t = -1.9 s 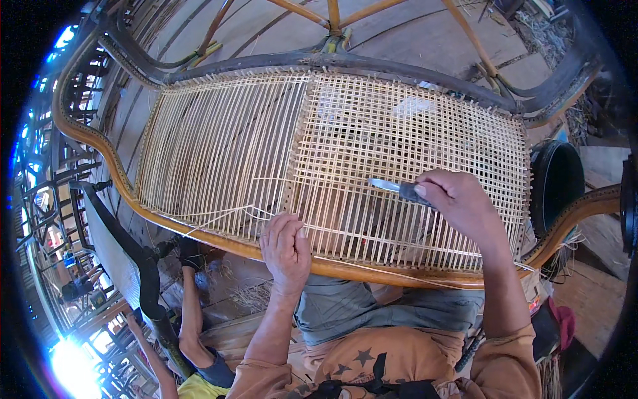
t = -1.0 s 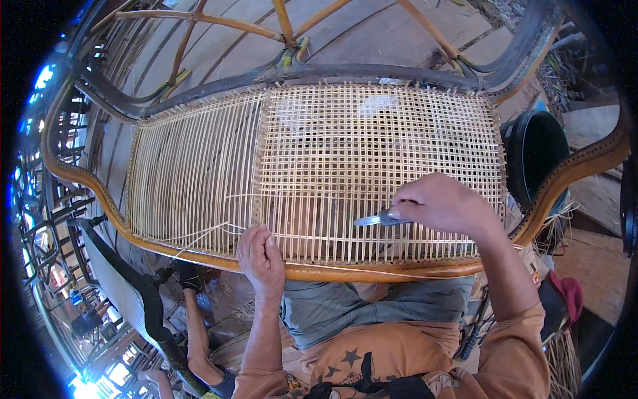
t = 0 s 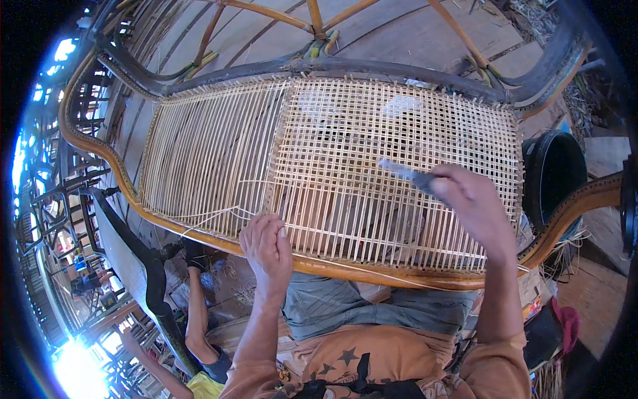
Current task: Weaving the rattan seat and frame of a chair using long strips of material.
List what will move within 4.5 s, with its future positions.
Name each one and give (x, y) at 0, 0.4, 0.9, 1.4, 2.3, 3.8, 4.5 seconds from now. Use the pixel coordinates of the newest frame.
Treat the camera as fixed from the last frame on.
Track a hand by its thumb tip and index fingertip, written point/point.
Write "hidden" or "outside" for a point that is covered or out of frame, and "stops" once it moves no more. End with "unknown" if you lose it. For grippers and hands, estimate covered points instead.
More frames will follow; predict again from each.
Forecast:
small knife with dark handle: (417, 179) (419, 251) (391, 241) (401, 240) (448, 219) hidden hidden
left hand: (279, 231)/(280, 222) (368, 205)/(370, 196) (363, 200)/(375, 192) (365, 206)/(375, 195) (404, 276)/(405, 253) (395, 278)/(396, 270) (391, 318)/(383, 309)
right hand: (432, 186)/(431, 187) (423, 261)/(416, 250) (399, 242)/(388, 245) (410, 246)/(398, 246) (462, 233)/(463, 230) (442, 306)/(441, 301) (497, 290)/(493, 291)

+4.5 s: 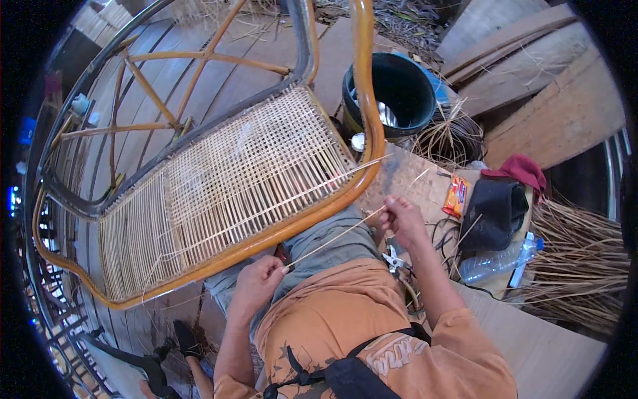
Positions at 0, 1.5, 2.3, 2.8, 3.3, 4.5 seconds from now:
long rattan strip: hidden hidden (410, 185) (387, 183) (362, 215) (355, 220)
short rattan strip: (337, 236) (367, 222) (419, 180) (393, 216) (349, 215) (340, 216)
left hand: (285, 270)/(279, 269) (262, 280)/(260, 276) (390, 248)/(387, 213) (360, 243)/(356, 223) (306, 276)/(303, 272) (294, 290)/(289, 287)
right hand: (387, 200)/(385, 203) (440, 140)/(438, 142) (401, 205)/(399, 210) (358, 219)/(353, 226) (407, 155)/(406, 159) (412, 201)/(410, 209)

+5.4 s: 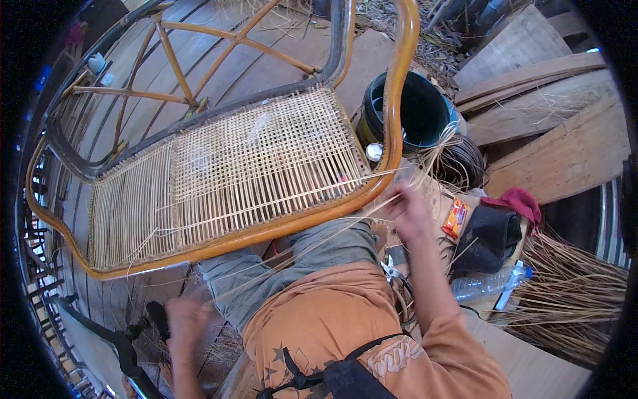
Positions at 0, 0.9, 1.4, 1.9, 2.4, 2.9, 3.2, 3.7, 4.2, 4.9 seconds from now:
long rattan strip: (319, 244) (385, 195) (385, 189) (286, 65) (308, 226) (265, 254) (256, 267) (266, 278) (297, 242) (328, 217)
left hand: (207, 314)/(203, 318) (214, 277)/(214, 277) (176, 294)/(180, 292) (171, 286)/(178, 289) (244, 291)/(247, 290) (213, 305)/(213, 302) (213, 312)/(212, 309) (222, 298)/(215, 291) (265, 277)/(267, 277) (279, 269)/(283, 268)
right hand: (398, 188)/(390, 189) (420, 176)/(415, 182) (469, 150)/(467, 152) (459, 164)/(467, 164) (263, 275)/(252, 262) (313, 206)/(311, 210) (317, 191)/(314, 196) (288, 221)/(286, 221) (349, 189)/(345, 191) (406, 259)/(406, 254)

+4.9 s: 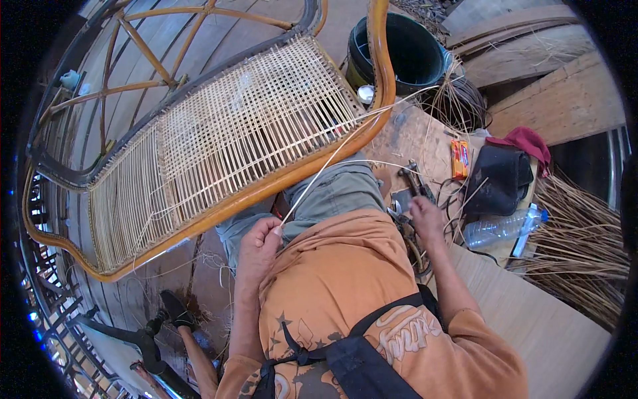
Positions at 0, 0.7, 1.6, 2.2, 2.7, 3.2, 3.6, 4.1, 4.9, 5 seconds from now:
long rattan strip: (324, 166) (334, 160) (339, 166) (348, 166) (351, 165) hidden hidden hidden (204, 303) (202, 300)
left hand: (279, 229)/(283, 228) (284, 229)/(287, 227) (290, 219)/(292, 220) (298, 213)/(301, 214) (312, 207)/(314, 208) (307, 204)/(311, 205) (311, 203)/(315, 196) (291, 185)/(300, 191) (221, 253)/(223, 247) (221, 253)/(223, 247)
right hand: (414, 206)/(413, 200) (431, 200)/(434, 194) (417, 251)/(415, 251) (415, 269)/(415, 260) (429, 223)/(429, 224) (456, 180)/(455, 178) (440, 165)/(439, 162) (448, 214)/(445, 201) (213, 267)/(213, 259) (214, 266)/(213, 260)

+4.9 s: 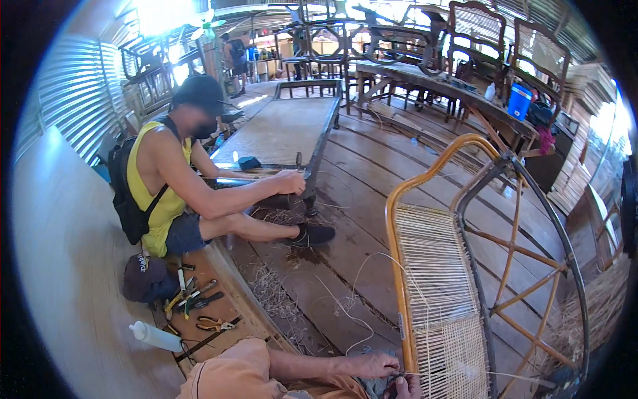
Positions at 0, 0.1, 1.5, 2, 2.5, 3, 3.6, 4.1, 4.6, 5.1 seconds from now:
small knife with dark handle: (392, 385) (391, 384) hidden outside outside outside outside hidden hidden hidden
long rattan strip: (359, 334) (362, 333) (404, 398) (421, 359) (408, 387) (405, 392) outside (395, 373) (416, 361) (393, 370)
left hand: (396, 373)/(395, 370) (395, 372)/(394, 370) (392, 390)/(388, 389) (410, 358)/(408, 359) (390, 381)/(387, 383) (381, 379)/(378, 377) (406, 392)/(404, 392) outside (408, 360)/(410, 355) outside
right hand: (402, 378)/(401, 372) (401, 377)/(400, 372) outside (434, 396)/(429, 390) (425, 391)/(420, 391) outside outside outside outside outside

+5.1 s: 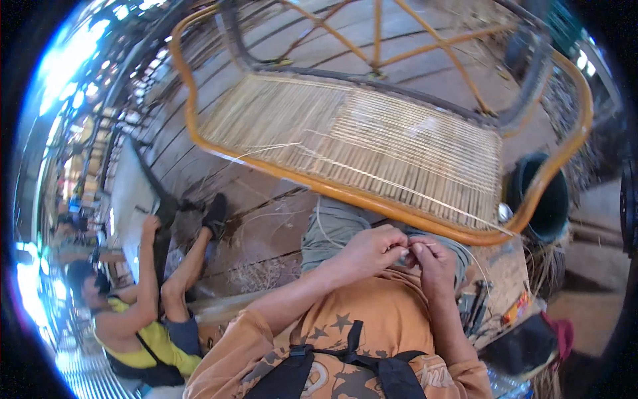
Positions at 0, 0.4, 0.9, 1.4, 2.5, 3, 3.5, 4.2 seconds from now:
long rattan strip: (324, 227) (302, 146) (191, 89) (279, 292) (283, 228) (354, 255) (315, 285) (322, 228)
left hand: (402, 252)/(399, 246) (195, 117)/(193, 110) (83, 143)/(76, 124) (288, 146)/(289, 142) (306, 152)/(304, 151) (325, 146)/(326, 146) (316, 150)/(313, 144) (300, 150)/(297, 152)
right hand: (422, 244)/(417, 239) (564, 237)/(561, 223) (530, 213)/(522, 208) (383, 177)/(377, 167) (361, 164)/(357, 163) (336, 158)/(335, 158) (317, 161)/(313, 161) (303, 155)/(300, 162)

